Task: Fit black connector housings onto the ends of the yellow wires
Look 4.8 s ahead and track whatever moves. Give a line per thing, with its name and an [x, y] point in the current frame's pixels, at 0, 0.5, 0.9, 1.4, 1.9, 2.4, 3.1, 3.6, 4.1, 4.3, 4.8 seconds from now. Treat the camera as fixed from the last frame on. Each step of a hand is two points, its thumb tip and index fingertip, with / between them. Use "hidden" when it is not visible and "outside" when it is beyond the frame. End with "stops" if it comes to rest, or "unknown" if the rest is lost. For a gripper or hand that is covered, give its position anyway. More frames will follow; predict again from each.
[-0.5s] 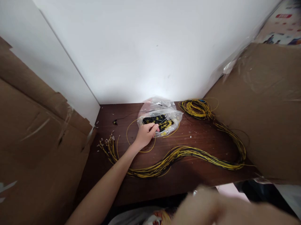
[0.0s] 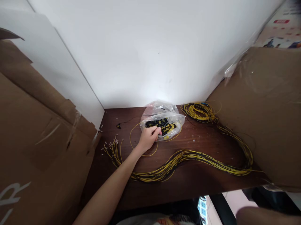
single yellow wire: [157, 144] [158, 145] [158, 144] [157, 144] [155, 143] [155, 142] [158, 139] [157, 140] [165, 129] [164, 130] [166, 127]

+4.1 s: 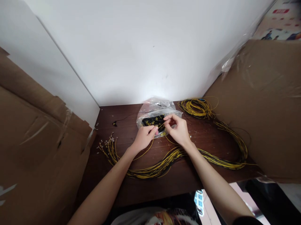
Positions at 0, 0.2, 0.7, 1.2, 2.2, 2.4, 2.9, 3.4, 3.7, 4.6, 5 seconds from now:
single yellow wire: [161, 126] [160, 127] [162, 124] [187, 128] [190, 129] [190, 129] [194, 126] [193, 128] [193, 127] [196, 126] [198, 126]
right hand: [167, 123]/[163, 121] [164, 125]/[160, 122] [168, 120]/[165, 118] [162, 128]/[157, 126] [163, 128]/[157, 127] [161, 129]/[156, 127] [166, 123]/[163, 121] [164, 126]/[160, 125] [169, 122]/[164, 121] [166, 125]/[161, 123] [170, 121]/[166, 120]

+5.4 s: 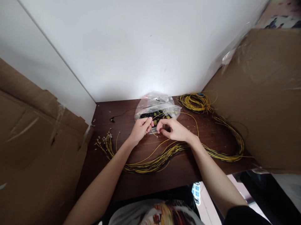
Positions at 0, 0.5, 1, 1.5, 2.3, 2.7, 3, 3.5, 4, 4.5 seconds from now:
left hand: [154, 118]/[153, 127] [154, 117]/[153, 126] [154, 118]/[153, 127] [156, 121]/[155, 130] [155, 120]/[157, 125] [158, 125]/[156, 121] stops
right hand: [163, 131]/[158, 132] [163, 139]/[158, 140] [159, 127]/[157, 127] [158, 118]/[158, 120] [159, 118]/[160, 118] [160, 117]/[161, 117] [160, 117]/[160, 117] [157, 121]/[158, 118] stops

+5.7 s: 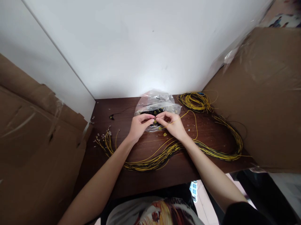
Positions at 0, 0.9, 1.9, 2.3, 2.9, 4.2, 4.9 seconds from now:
right hand: [157, 119]/[156, 118] [156, 120]/[156, 121] [157, 120]/[158, 123] [161, 121]/[160, 123] [159, 125]/[161, 126] [157, 121]/[156, 120] [157, 122]/[156, 120]

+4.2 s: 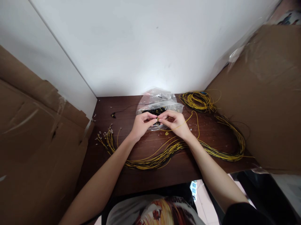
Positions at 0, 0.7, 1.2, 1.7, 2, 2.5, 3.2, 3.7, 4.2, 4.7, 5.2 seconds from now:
left hand: [159, 121]/[157, 119] [159, 122]/[157, 120] [158, 122]/[157, 120] [158, 121]/[158, 117] [158, 120]/[154, 109] [154, 115]/[153, 110] [160, 121]/[159, 115] [159, 120]/[159, 116] [159, 119]/[158, 115] [158, 118]/[158, 116] [156, 115]/[157, 117]

